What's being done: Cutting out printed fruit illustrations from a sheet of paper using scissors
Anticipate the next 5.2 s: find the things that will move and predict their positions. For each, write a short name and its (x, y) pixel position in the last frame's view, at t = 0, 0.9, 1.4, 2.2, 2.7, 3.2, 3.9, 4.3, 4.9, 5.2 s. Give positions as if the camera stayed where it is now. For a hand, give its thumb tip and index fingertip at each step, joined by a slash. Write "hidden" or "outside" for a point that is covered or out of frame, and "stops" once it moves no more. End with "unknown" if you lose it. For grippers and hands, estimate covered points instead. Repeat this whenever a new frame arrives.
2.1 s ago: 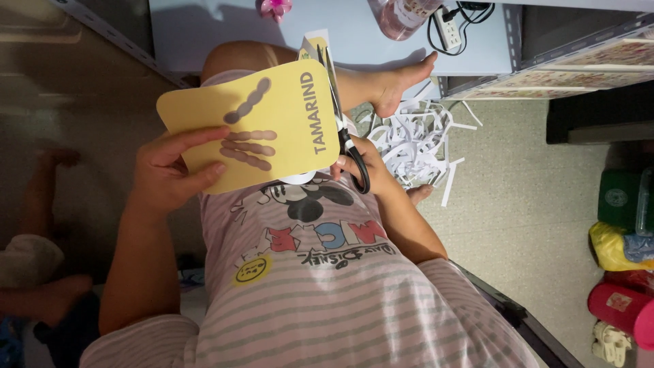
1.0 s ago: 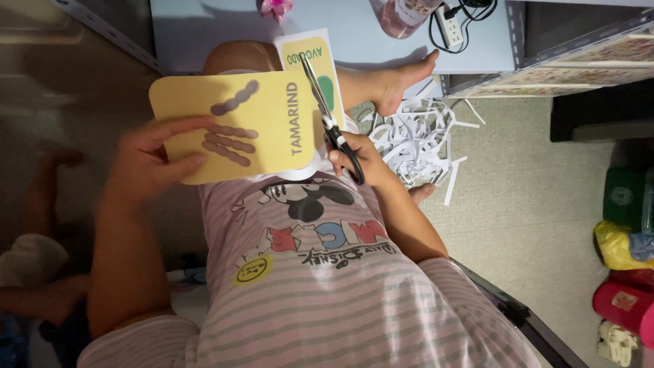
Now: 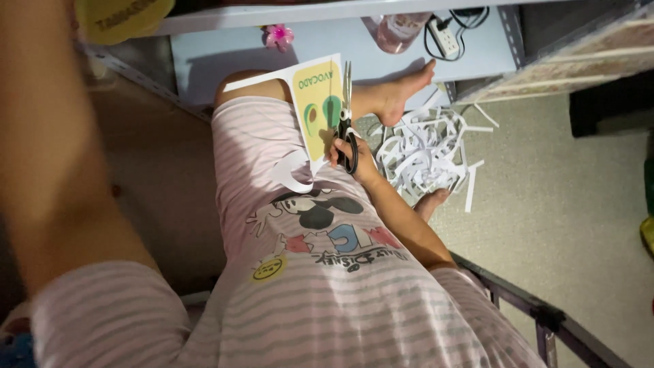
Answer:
yellow tamarind card: (115, 43) (16, 17) stops
black-handled scissors: (345, 123) (364, 121) (365, 168) (372, 206) (338, 190) (316, 138) (321, 132) (326, 137) (320, 142) (320, 146)
avocado picture sheet: (318, 107) (307, 108) (309, 175) (260, 143) (179, 79) (198, 76) (219, 71) (223, 87) (223, 85) (217, 83)
right hand: (334, 138)/(332, 149) (353, 139)/(345, 146) (357, 179)/(350, 193) (362, 222)/(365, 225) (325, 230)/(317, 205) (318, 178)/(299, 164) (320, 166)/(299, 167) (318, 168)/(302, 175) (314, 174)/(303, 185) (315, 181)/(301, 187)

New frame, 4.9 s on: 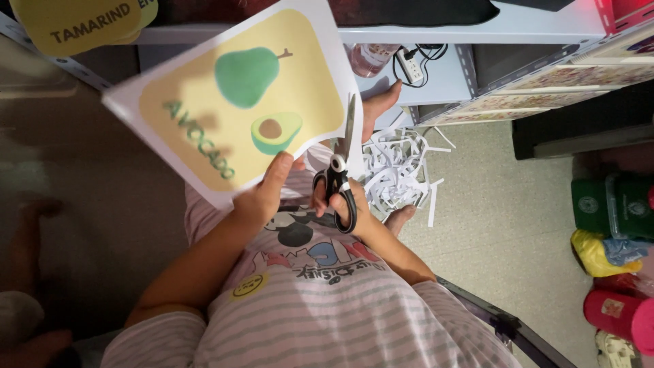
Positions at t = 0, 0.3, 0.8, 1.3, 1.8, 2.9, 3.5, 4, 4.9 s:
black-handled scissors: (338, 165) (339, 169) (344, 167) (344, 167) (343, 167) (343, 167) (343, 167) (352, 172) (363, 173)
avocado picture sheet: (241, 102) (239, 100) (246, 116) (245, 115) (244, 114) (242, 108) (241, 108) (259, 124) (273, 133)
left hand: (289, 161)/(298, 158) (290, 147)/(292, 144) (298, 153)/(298, 159) (297, 150)/(296, 155) (301, 151)/(298, 158) (301, 162)/(289, 146) (301, 161)/(287, 142) (304, 167)/(283, 147) (312, 186)/(299, 173)
right hand: (334, 196)/(316, 207) (336, 203)/(314, 209) (342, 201)/(320, 203) (342, 200)/(323, 205) (343, 201)/(325, 208) (346, 203)/(327, 209) (344, 202)/(330, 212) (333, 198)/(330, 208) (339, 196)/(335, 206)

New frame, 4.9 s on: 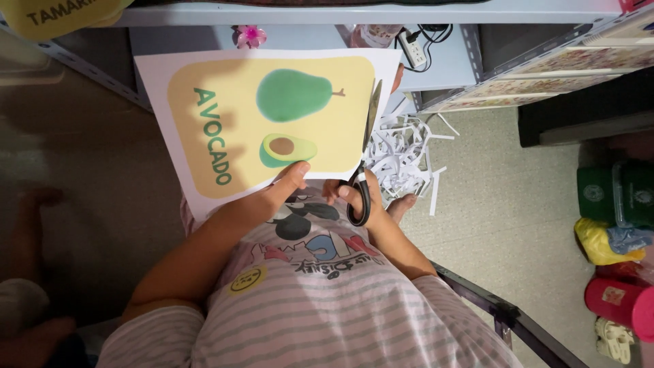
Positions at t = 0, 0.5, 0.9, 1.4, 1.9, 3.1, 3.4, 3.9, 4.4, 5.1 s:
black-handled scissors: (363, 164) (362, 165) (370, 160) (349, 150) (347, 147) (372, 142) (375, 142) (375, 142) (373, 141) (367, 142)
avocado picture sheet: (269, 123) (270, 121) (281, 125) (266, 65) (270, 70) (294, 97) (297, 98) (299, 97) (295, 95) (285, 80)
left hand: (310, 177)/(296, 164) (308, 180)/(297, 168) (314, 183)/(294, 157) (273, 128)/(204, 89) (270, 126)/(241, 89) (315, 172)/(291, 136) (315, 173)/(293, 136) (317, 171)/(295, 136) (313, 167)/(290, 134) (302, 153)/(277, 118)
right hand: (338, 188)/(334, 198) (338, 184)/(337, 203) (344, 181)/(341, 194) (331, 181)/(330, 200) (328, 179)/(322, 195) (343, 176)/(338, 169) (350, 175)/(342, 169) (352, 173)/(343, 169) (353, 175)/(344, 174) (351, 175)/(341, 178)

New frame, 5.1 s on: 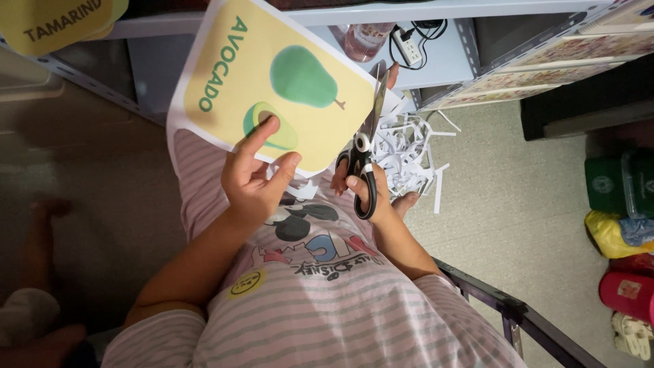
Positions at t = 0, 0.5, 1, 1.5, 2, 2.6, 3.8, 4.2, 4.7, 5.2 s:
black-handled scissors: (362, 143) (361, 146) (358, 149) (354, 153) (351, 158) (350, 161) (352, 165) stops
avocado picture sheet: (276, 87) (273, 82) (261, 74) (254, 69) (248, 62) (248, 59) (263, 65) (268, 69) stops
left hand: (297, 157)/(269, 124) (288, 149)/(254, 112) (273, 139)/(237, 99) (273, 133)/(230, 86) (261, 121)/(229, 75) (257, 117)/(229, 66) (258, 120)/(243, 65) (267, 122)/(256, 70) stops
right hand: (347, 177)/(338, 180) (347, 180)/(340, 187) (345, 181)/(343, 190) (343, 185)/(343, 192) (342, 190)/(343, 197) (342, 192)/(345, 200) (344, 195)/(348, 199) stops

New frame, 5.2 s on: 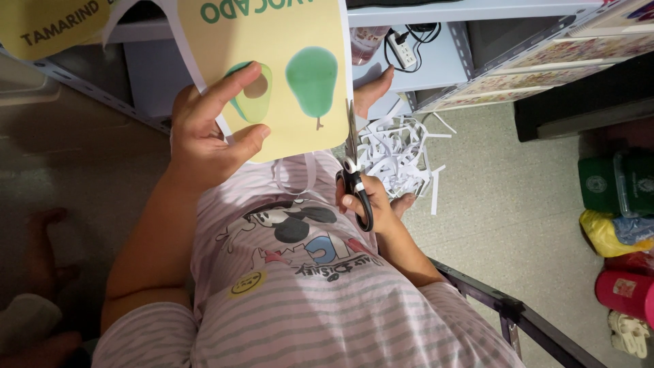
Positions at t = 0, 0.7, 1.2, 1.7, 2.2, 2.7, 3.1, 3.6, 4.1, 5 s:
black-handled scissors: (350, 166) (351, 166) (350, 164) (353, 163) (349, 164) (358, 169) (358, 169) (364, 169) (368, 167) (374, 160)
avocado picture sheet: (268, 73) (268, 71) (266, 70) (284, 81) (277, 84) (292, 100) (294, 104) (303, 114) (312, 127) (321, 144)
left hand: (263, 124)/(254, 73) (263, 123)/(253, 72) (259, 124)/(252, 71) (273, 137)/(266, 87) (273, 124)/(252, 70) (281, 135)/(264, 88) (282, 138)/(267, 92) (286, 146)/(277, 104) (294, 157)/(288, 115) (301, 170)/(299, 131)
right hand: (342, 198)/(341, 200) (342, 197)/(342, 200) (342, 196)/(343, 203) (343, 195)/(341, 197) (341, 195)/(340, 197) (341, 194)/(338, 192) (341, 193)/(342, 194) (344, 189)/(341, 195) (347, 190)/(342, 187) (353, 185)/(343, 181)

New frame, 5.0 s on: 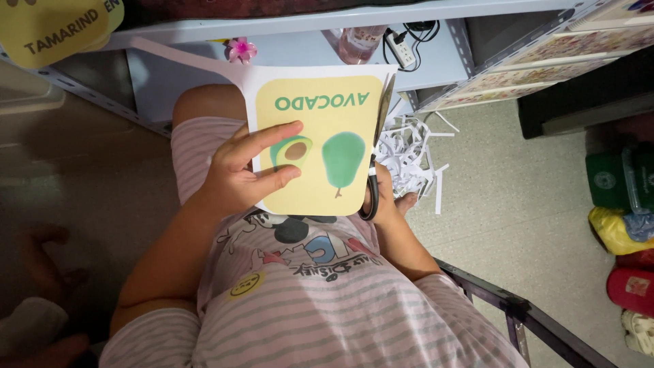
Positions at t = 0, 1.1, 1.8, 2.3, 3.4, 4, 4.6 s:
black-handled scissors: (373, 158) (376, 151) (375, 149) (371, 151) (361, 157) (354, 159) (341, 158)
avocado picture sheet: (318, 143) (315, 149) (314, 146) (306, 141) (276, 131) (260, 127) (259, 128)
left hand: (299, 169)/(295, 131) (292, 175)/(295, 133) (292, 172)/(296, 127) (282, 167)/(285, 121) (247, 146)/(249, 97) (228, 131)/(242, 86) (248, 124)/(271, 90)
right hand: (352, 184)/(342, 181) (354, 183)/(347, 169) (355, 181)/(354, 177) (357, 184)/(351, 186) (350, 188)/(350, 193) (349, 191)/(354, 197) (336, 192)/(335, 202)

